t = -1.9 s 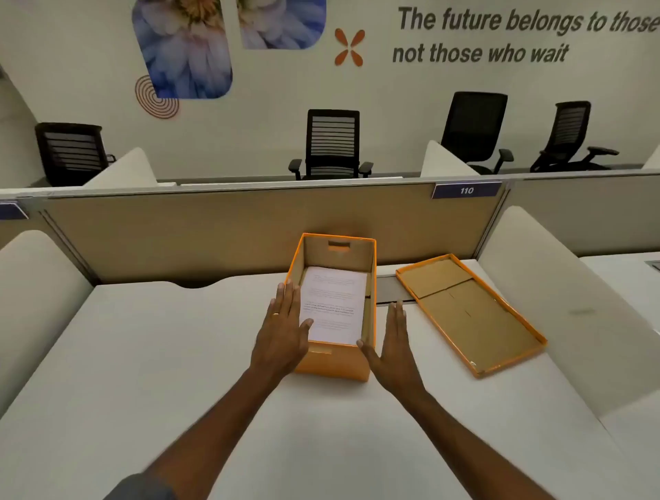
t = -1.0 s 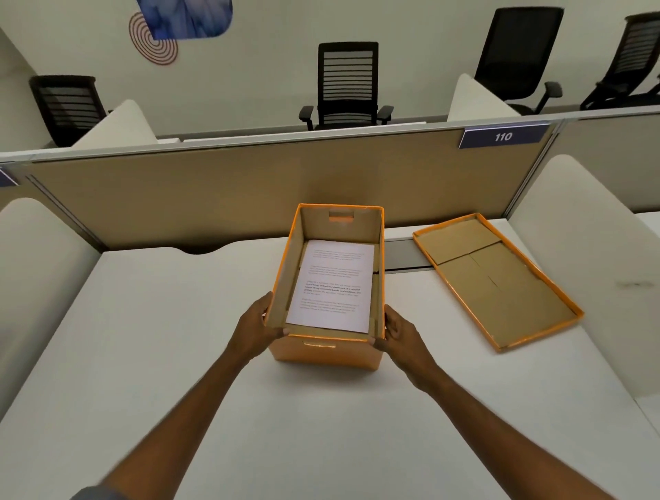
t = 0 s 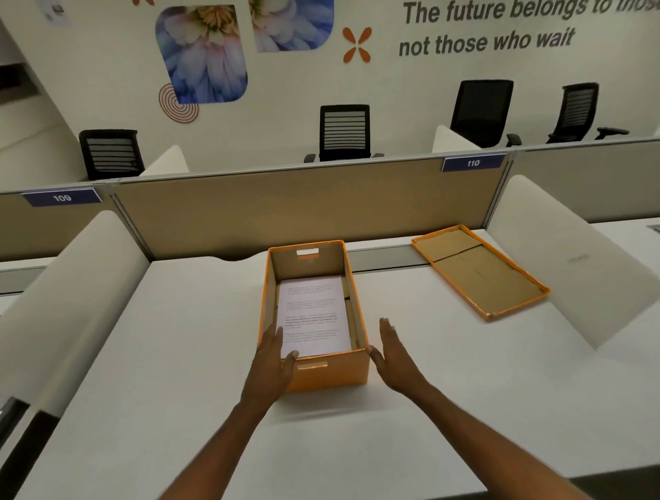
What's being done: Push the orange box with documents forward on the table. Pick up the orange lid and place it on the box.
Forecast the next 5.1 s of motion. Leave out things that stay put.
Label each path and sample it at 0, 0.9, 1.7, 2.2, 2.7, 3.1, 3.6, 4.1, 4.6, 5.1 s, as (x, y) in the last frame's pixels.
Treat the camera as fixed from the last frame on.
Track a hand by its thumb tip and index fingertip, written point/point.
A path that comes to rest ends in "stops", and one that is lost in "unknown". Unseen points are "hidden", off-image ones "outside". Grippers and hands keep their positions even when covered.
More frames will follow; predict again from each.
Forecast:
orange box lid: (481, 271) (481, 271) (481, 271) (473, 285) (469, 291) (460, 291) (449, 264) (419, 269) (406, 216) (334, 262)
left hand: (299, 350)/(283, 324) (490, 321)/(477, 294) (521, 324)/(502, 304) (489, 322)/(462, 304) (475, 311)/(459, 312) (449, 326)/(444, 308) (402, 291)/(399, 269) (407, 306)/(440, 280) (397, 257)/(381, 244) (305, 289)/(290, 293)
right hand: (373, 347)/(388, 321) (521, 316)/(533, 296) (541, 305)/(546, 289) (523, 300)/(536, 292) (522, 310)/(526, 301) (523, 308)/(517, 303) (506, 294)/(498, 289) (474, 286)/(468, 287) (406, 282)/(390, 298) (387, 293)/(384, 292)

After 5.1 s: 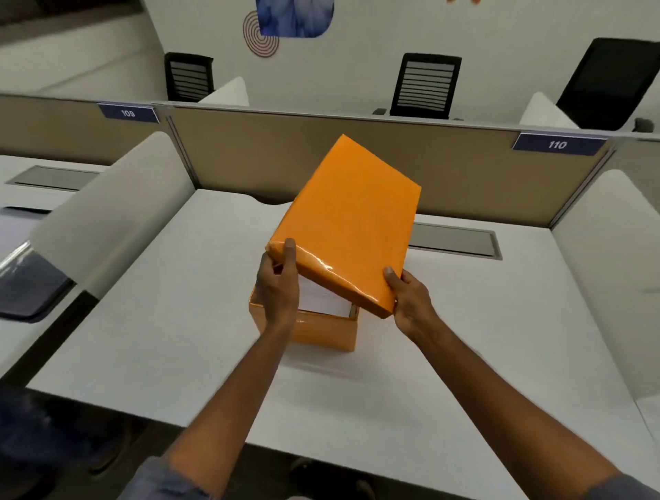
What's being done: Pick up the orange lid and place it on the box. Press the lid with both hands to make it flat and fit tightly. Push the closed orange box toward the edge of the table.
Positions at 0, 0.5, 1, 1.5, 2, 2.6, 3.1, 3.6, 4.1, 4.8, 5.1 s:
orange box with documents: (315, 318) (315, 318) (315, 318) (315, 318) (315, 318) (315, 318) (315, 318) (315, 318) (315, 318) (303, 332) (302, 334)
orange box lid: (349, 225) (318, 246) (311, 251) (311, 253) (324, 260) (326, 267) (331, 271) (317, 250) (312, 252) stops
left hand: (293, 243)/(283, 244) (269, 280)/(246, 285) (264, 290)/(256, 284) (262, 275)/(256, 276) (298, 213)/(293, 200) (314, 211)/(311, 200) (321, 205)/(319, 199) (309, 241)/(312, 225) (302, 263)/(301, 241) (268, 282)/(261, 266) (262, 285)/(260, 268)
right hand: (387, 270)/(389, 269) (351, 276)/(360, 270) (346, 279)/(355, 276) (347, 272)/(363, 260) (318, 230)/(334, 212) (329, 210)/(344, 201) (342, 209)/(361, 199) (317, 248)/(333, 231) (311, 271)/(330, 250) (338, 297)/(351, 287) (337, 300)/(349, 290)

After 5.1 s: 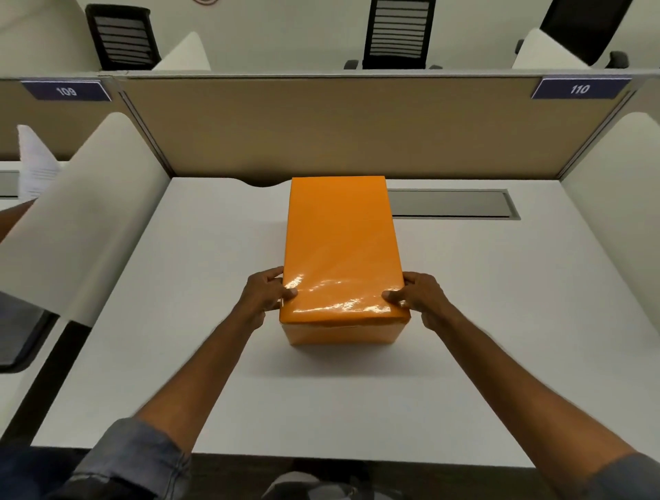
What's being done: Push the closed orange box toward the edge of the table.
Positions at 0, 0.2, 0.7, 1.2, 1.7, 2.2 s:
orange box with documents: (343, 335) (333, 332) (205, 288) (156, 256) (154, 245) (150, 245)
orange box lid: (341, 247) (327, 244) (204, 200) (155, 181) (146, 174) (142, 174)
left hand: (295, 291)/(284, 270) (278, 288)/(268, 267) (147, 244)/(145, 223) (101, 216)/(113, 204) (132, 212)/(131, 199) (138, 209)/(130, 195)
right hand: (384, 295)/(390, 281) (367, 289)/(377, 273) (240, 247)/(255, 235) (183, 218)/(200, 211) (158, 219)/(168, 192) (151, 227)/(166, 201)

